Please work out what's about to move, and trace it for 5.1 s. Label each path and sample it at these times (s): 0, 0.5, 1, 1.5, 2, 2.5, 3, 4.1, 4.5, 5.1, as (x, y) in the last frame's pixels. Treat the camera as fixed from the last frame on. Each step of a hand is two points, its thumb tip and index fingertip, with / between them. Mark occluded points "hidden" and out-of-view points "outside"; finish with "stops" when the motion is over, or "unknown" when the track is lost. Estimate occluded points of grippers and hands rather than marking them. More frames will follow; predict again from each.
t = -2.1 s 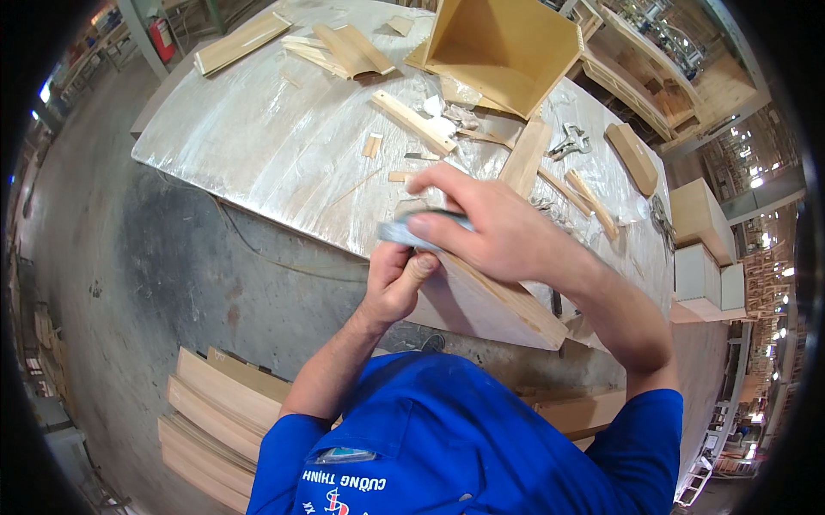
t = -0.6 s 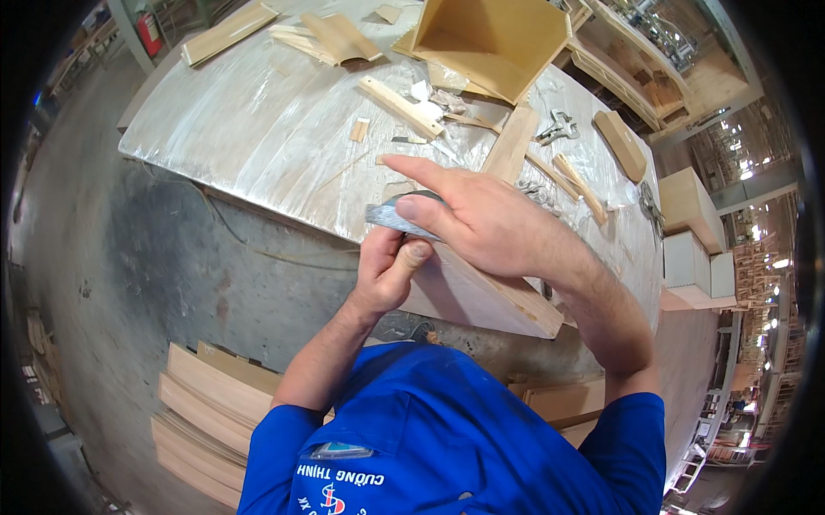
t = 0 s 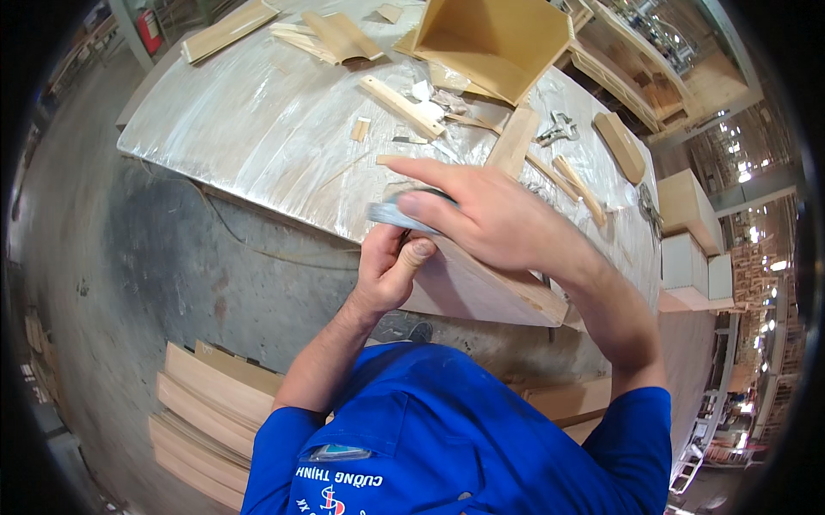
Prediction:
long curved wooden board: (477, 286) (464, 271) (460, 271) (462, 267) (457, 257) (458, 264) (465, 268) (472, 268) (486, 286) (492, 284)
folded blue-grey sandpaper: (402, 214) (543, 301) (525, 278) (541, 307) (514, 286) (512, 283) (571, 317) (581, 312) (430, 232) (625, 267)
left hand: (428, 243)/(434, 212) (422, 238)/(428, 201) (437, 242)/(418, 191) (426, 229)/(407, 183) (431, 223)/(412, 176) (427, 229)/(412, 182) (426, 222)/(414, 189) (447, 232)/(435, 179) (456, 254)/(436, 188) (476, 269)/(463, 217)
right hand: (417, 210)/(405, 172) (544, 305)/(534, 243) (519, 295)/(539, 274) (536, 315)/(547, 286) (520, 290)/(518, 267) (515, 293)/(531, 274) (570, 323)/(573, 284) (578, 321)/(603, 296) (445, 240)/(498, 216) (621, 279)/(627, 270)

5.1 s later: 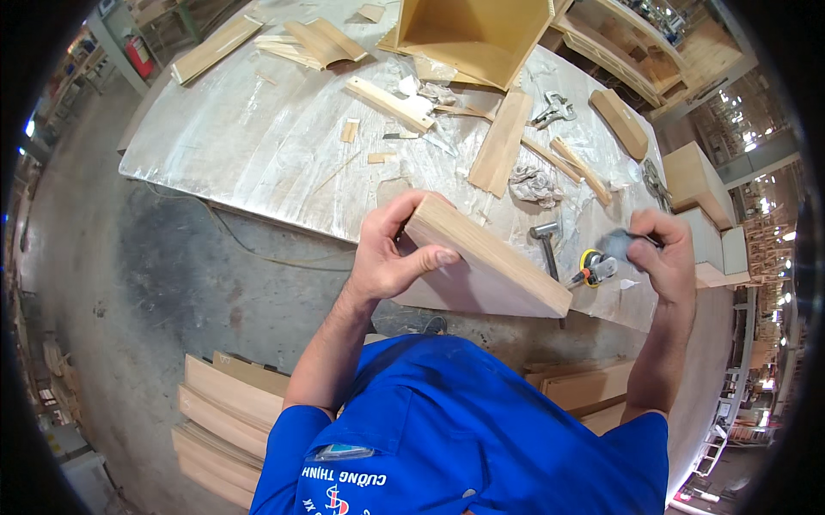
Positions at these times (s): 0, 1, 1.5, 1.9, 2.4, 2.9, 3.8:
long curved wooden board: (477, 273) (472, 254) (492, 257) (495, 258) (482, 267) (485, 267) (459, 271)
folded blue-grey sandpaper: (621, 245) (488, 230) (511, 185) (504, 218) (524, 242) (491, 227) (527, 262)
left hand: (457, 259)/(443, 207) (494, 265)/(483, 220) (492, 268)/(481, 233) (490, 266)/(480, 230) (477, 269)/(467, 232) (486, 270)/(477, 232) (445, 248)/(471, 239)
right hand: (617, 258)/(624, 248) (500, 249)/(505, 221) (524, 196)/(525, 155) (525, 234)/(521, 200) (518, 260)/(531, 231) (490, 237)/(495, 222) (512, 283)/(521, 229)

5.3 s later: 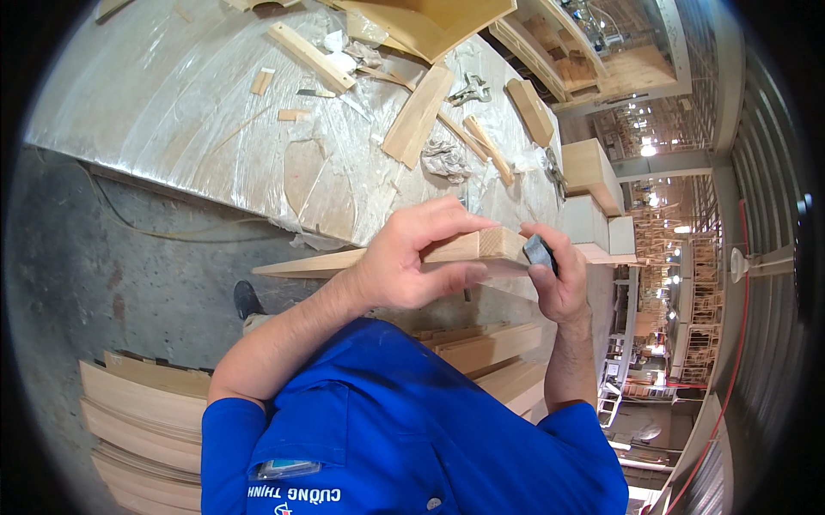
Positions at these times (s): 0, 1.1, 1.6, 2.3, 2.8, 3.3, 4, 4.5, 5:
long curved wooden board: (462, 250) (420, 265) (343, 226) (296, 163) (327, 155) (322, 153) (322, 152) (319, 149) (311, 150)
folded blue-grey sandpaper: (539, 254) (603, 221) (502, 255) (392, 242) (426, 250) (435, 228) (424, 218) (419, 208) (424, 224)
left hand: (475, 274)/(489, 227) (370, 299)/(336, 279) (336, 240)/(315, 204) (246, 151)/(246, 122) (387, 222)/(385, 196) (398, 228)/(381, 199) stops
right hand: (527, 267)/(527, 226) (572, 225)/(596, 195) (482, 250)/(490, 236) (375, 232)/(389, 226) (417, 240)/(421, 237) (435, 226)/(436, 222) (426, 220)/(429, 211) (418, 212)/(422, 202) (420, 219)/(418, 207)

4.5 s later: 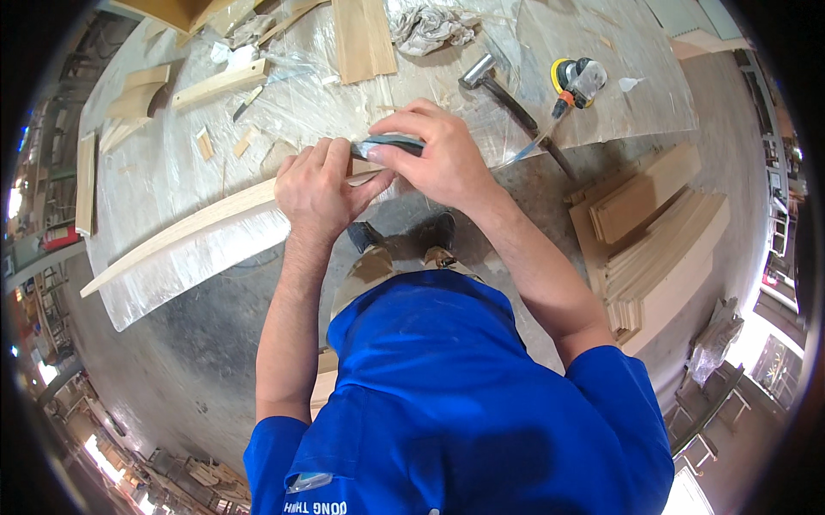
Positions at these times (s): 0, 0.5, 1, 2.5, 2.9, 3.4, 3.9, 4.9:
long curved wooden board: (235, 206) (234, 211) (233, 205) (241, 204) (258, 212) (270, 207) stops
folded blue-grey sandpaper: (384, 147) (413, 155) (418, 125) (506, 145) (502, 185) (496, 201) (498, 209) (434, 225)
left hand: (392, 172)/(343, 167) (395, 173)/(345, 167) (397, 170)/(346, 164) (389, 160)/(345, 149) (391, 158)/(367, 150) (467, 238)/(442, 186) (443, 248)/(406, 204) (399, 197)/(400, 166)
right hand: (383, 156)/(387, 135) (400, 156)/(393, 138) (408, 138)/(402, 117) (494, 145)/(513, 151) (498, 187)/(510, 193) (496, 205)/(506, 210) (498, 213)/(507, 215) (437, 220)/(446, 223)

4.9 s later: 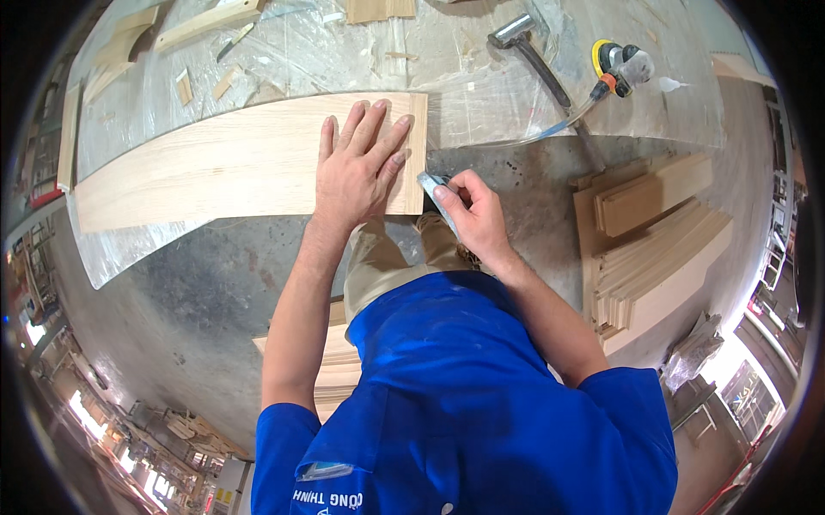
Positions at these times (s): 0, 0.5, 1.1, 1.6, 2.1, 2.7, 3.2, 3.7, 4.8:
long curved wooden board: (247, 162) (251, 158) (262, 159) (248, 163) (248, 163) (246, 167) (250, 166) (243, 163) (300, 173)
folded blue-grey sandpaper: (437, 196) (444, 188) (471, 198) (445, 212) (446, 181) (478, 201) (465, 205) (480, 220) (389, 225)
left hand: (400, 159)/(406, 122) (398, 179)/(409, 142) (404, 249)/(407, 211) (352, 194)/(341, 162) (269, 234)/(245, 222) (409, 208)/(360, 172) (412, 211)/(366, 174) (392, 216)/(418, 183) (416, 170)/(430, 155)
right hand: (441, 191)/(451, 195) (449, 180)/(456, 188) (473, 190)/(477, 198) (444, 206)/(455, 208) (453, 188)/(457, 177) (481, 191)/(485, 189) (469, 199)/(473, 196) (481, 218)/(483, 217) (383, 213)/(389, 222)

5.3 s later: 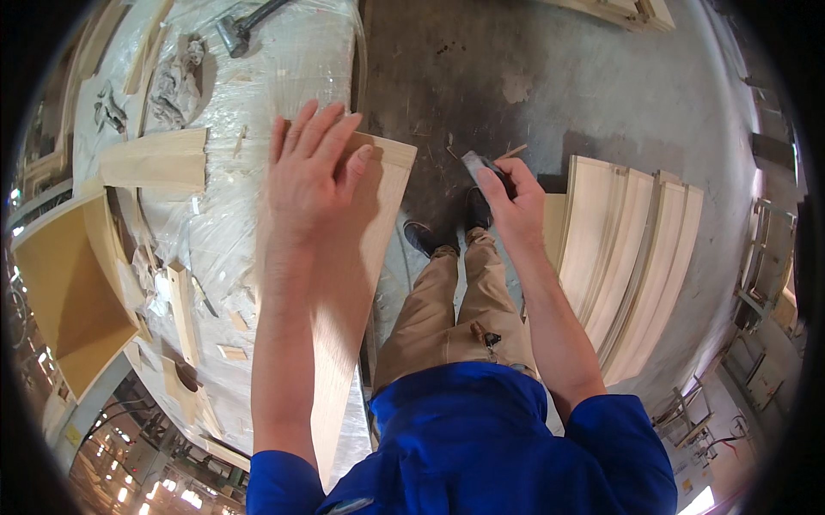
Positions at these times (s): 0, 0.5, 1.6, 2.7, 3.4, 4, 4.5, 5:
long curved wooden board: (333, 277) (306, 328) (312, 378) (321, 500) (174, 500) (374, 311) (337, 322) (337, 328)
folded blue-grey sandpaper: (482, 173) (429, 110) (271, 81) stops
left hand: (373, 156)/(357, 118) (427, 338)/(428, 320) (344, 396)/(360, 375) outside/(314, 492) outside (314, 408)/(315, 413) (300, 419)/(297, 414) (299, 333)/(282, 315)
right hand: (480, 172)/(485, 176) (429, 110)/(423, 85) (297, 304)/(282, 283) (350, 486)/(305, 487) unknown

